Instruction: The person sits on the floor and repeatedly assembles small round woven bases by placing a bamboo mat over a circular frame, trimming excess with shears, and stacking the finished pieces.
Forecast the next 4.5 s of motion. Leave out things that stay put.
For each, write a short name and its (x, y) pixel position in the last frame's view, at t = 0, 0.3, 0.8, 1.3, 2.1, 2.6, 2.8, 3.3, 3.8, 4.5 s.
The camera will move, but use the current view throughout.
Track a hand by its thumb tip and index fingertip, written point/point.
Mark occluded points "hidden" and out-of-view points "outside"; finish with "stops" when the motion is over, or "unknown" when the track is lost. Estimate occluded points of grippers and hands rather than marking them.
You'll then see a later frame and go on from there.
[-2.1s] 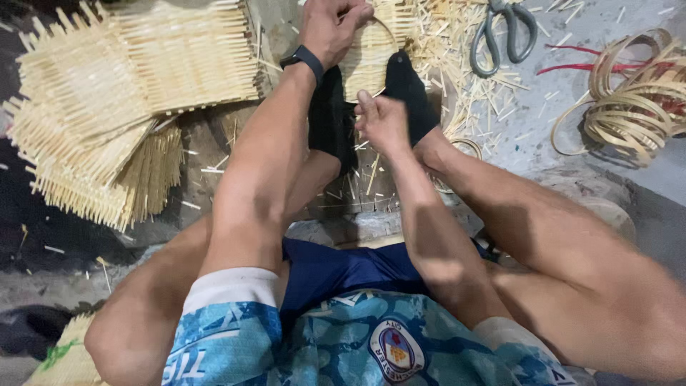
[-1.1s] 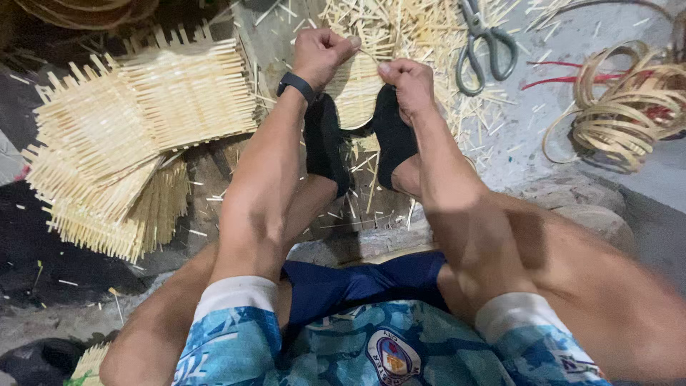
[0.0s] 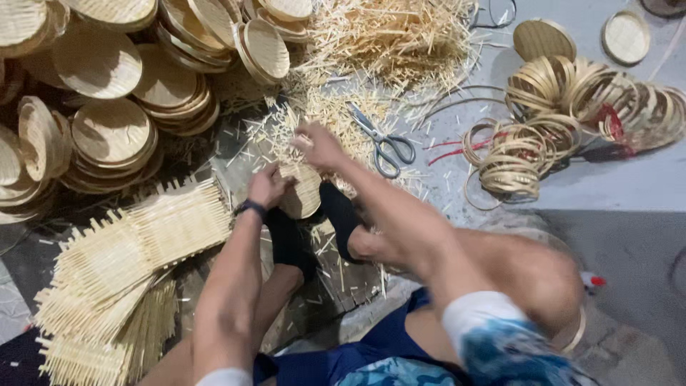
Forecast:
large metal shears: (381, 139) (374, 157) (379, 162) (375, 190) (359, 178) (368, 170) (354, 179) (361, 175) (350, 177) (366, 180)
round wooden mold: hidden (299, 197) (306, 214) (311, 198) (311, 199) (310, 199) (315, 199) (312, 197) stops
woven bamboo mat: (300, 191) (317, 206) (303, 198) (306, 185) (299, 189) (299, 189) (301, 190) (299, 191) (297, 194) (296, 196)
thin bamboo ring: (300, 192) (302, 200) (306, 216) (311, 198) (310, 199) (309, 200) (312, 201) (310, 197) (307, 201) (307, 202)
left hand: (292, 177)/(280, 160) (301, 224)/(301, 215) (323, 224)/(295, 199) (326, 213)/(301, 186) (320, 211)/(295, 191) (315, 213)/(300, 186) (314, 215)/(311, 184) (325, 210)/(298, 187) (326, 213)/(307, 186) (323, 216)/(303, 191)
right hand: (289, 144)/(294, 133) (393, 166)/(399, 155) (390, 185)/(394, 167) (376, 200)/(381, 182) (373, 177)/(376, 170) (372, 179)/(375, 161) (367, 180)/(370, 169) (373, 175)/(376, 167) (363, 187)/(369, 167) (369, 190)/(382, 171)

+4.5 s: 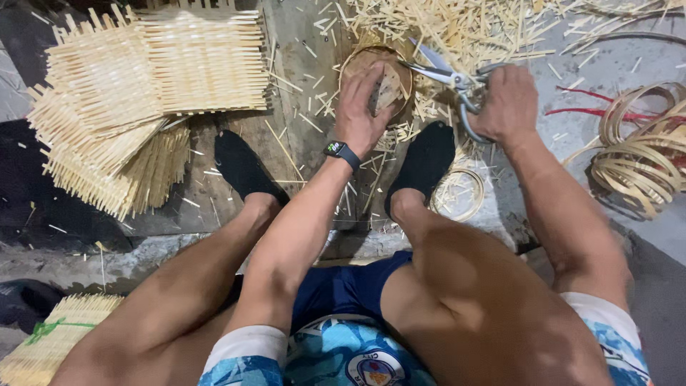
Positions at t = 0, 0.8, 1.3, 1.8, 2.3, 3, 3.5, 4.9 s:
large metal shears: (460, 81) (463, 66) (448, 73) (486, 49) (521, 62) stops
round wooden mold: (379, 83) (377, 83) (386, 86) (381, 88) (394, 117) (381, 106) (383, 102) (410, 111)
woven bamboo mat: (376, 79) (377, 81) (385, 84) (384, 86) (402, 90) (382, 107) (383, 103) (403, 89)
thin bamboo ring: (376, 81) (376, 82) (383, 85) (383, 86) (402, 88) (382, 107) (383, 103) (404, 87)
left hand: (386, 110)/(380, 64) (383, 115)/(395, 79) (370, 118)/(396, 92) (377, 85)/(372, 52) (395, 84)/(398, 70) (356, 111)/(362, 111) (362, 122)/(367, 115) (404, 93)/(402, 76)
right hand: (458, 99)/(491, 82) (456, 84)/(487, 65) (470, 84)/(482, 78) (483, 73)/(507, 76) (419, 97)/(422, 89) (406, 116)/(409, 123) (405, 121)/(400, 124) (409, 106)/(420, 94)

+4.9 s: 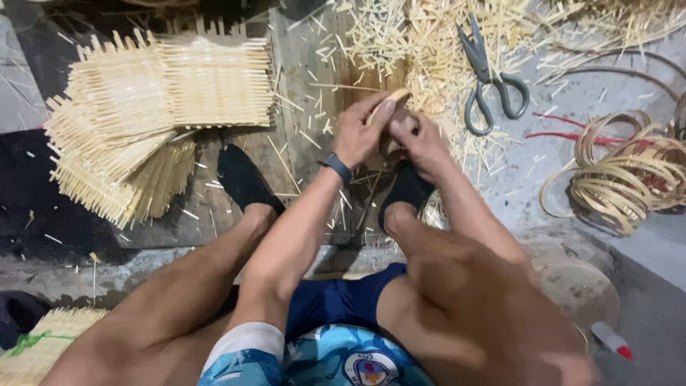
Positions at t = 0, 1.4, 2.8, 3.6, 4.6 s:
round wooden mold: (394, 127) (461, 123) hidden hidden hidden
woven bamboo mat: (217, 78) (217, 78) (350, 110) (364, 112) (364, 112)
left hand: (388, 110)/(386, 96) (428, 34)/(410, 42) (358, 152)/(371, 136) (313, 108)/(295, 92) (277, 96)/(261, 78)
right hand: (394, 122)/(404, 112) (467, 126)/(459, 119) (394, 110)/(395, 108) (457, 148)/(471, 136) unknown

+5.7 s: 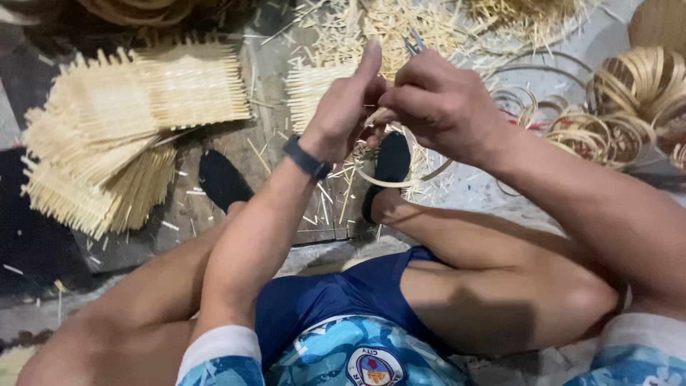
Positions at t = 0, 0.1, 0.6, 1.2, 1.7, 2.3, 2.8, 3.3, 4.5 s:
thin bamboo ring: (403, 148) (393, 151) (363, 122) (346, 103) (343, 111) stops
left hand: (369, 54)/(387, 102) (352, 39)/(363, 106) (312, 42)/(340, 78) (320, 52)/(314, 73) (313, 102)/(309, 95) (311, 108)/(304, 106) (312, 109)/(305, 107) (307, 108)/(303, 110) (333, 79)/(327, 90)
right hand: (386, 114)/(386, 97) (375, 113)/(372, 98) (359, 68)/(359, 57) (380, 53)/(391, 86) (369, 96)/(373, 91) (368, 99)/(373, 94) (367, 100)/(371, 98) (363, 100)/(366, 95) (357, 87)/(366, 100)

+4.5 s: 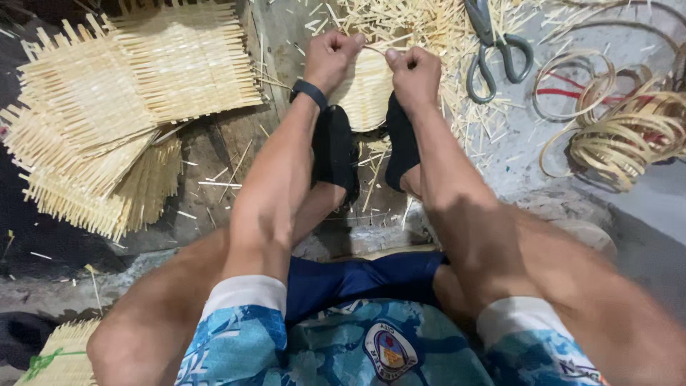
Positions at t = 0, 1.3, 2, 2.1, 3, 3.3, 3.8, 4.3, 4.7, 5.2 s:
large metal shears: (493, 45) (516, 48) (537, 37) (522, 65) (483, 63) (473, 61) (483, 60) (472, 55) (475, 56) (468, 59)
round wooden mold: hidden (401, 76) (410, 61) (418, 61) (412, 69) (420, 75) (410, 71) (408, 70) (410, 70) (415, 74)
woven bamboo mat: (364, 86) (410, 65) (423, 56) (429, 54) (410, 62) (416, 67) (411, 63) (407, 62) (411, 61) (416, 69)
thin bamboo ring: (364, 89) (399, 75) (408, 58) (416, 59) (409, 69) (416, 74) (409, 71) (407, 70) (409, 70) (411, 75)
left hand: (358, 38)/(350, 52) (410, 101)/(384, 66) (414, 97)/(421, 57) (418, 95)/(429, 57) (410, 97)/(412, 53) (413, 103)/(426, 58) (408, 105)/(424, 73) (418, 93)/(410, 50) (411, 91)/(402, 50) (416, 96)/(426, 53)
right hand: (389, 52)/(398, 70) (508, 87)/(531, 60) (506, 64)/(520, 70) (497, 85)/(519, 83) (474, 81)/(502, 65) (484, 80)/(498, 67) (487, 75)/(503, 61) (475, 81)/(498, 59) (472, 82)/(500, 61) (466, 82)/(494, 61)

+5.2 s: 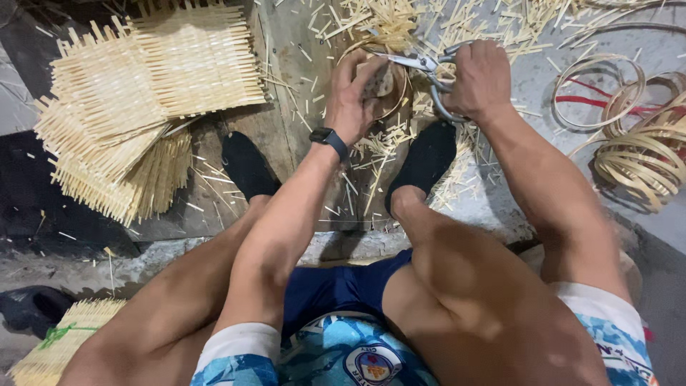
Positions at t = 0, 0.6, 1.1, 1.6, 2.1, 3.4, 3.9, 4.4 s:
large metal shears: (429, 65) (444, 70) (497, 45) (521, 46) stops
round wooden mold: (375, 80) (367, 79) (369, 90) (380, 115) (370, 100) (449, 80) (480, 86) (480, 92)
woven bamboo mat: (374, 75) (367, 79) (369, 88) (384, 91) (369, 102) (347, 84) (385, 59) hidden
thin bamboo ring: (372, 80) (366, 79) (369, 88) (384, 88) (369, 102) (347, 84) (385, 59) hidden
left hand: (380, 102)/(383, 59) (379, 107)/(385, 68) (359, 64)/(343, 37) (375, 76)/(376, 65) (342, 111)/(346, 108) (322, 49)/(323, 57) (359, 101)/(382, 84) unknown
right hand: (441, 87)/(470, 65) (451, 86)/(477, 67) (481, 69)/(516, 54) (400, 91)/(400, 87) (399, 110)/(399, 113) (452, 88)/(458, 83) (472, 88)/(502, 84) (470, 92)/(499, 87)

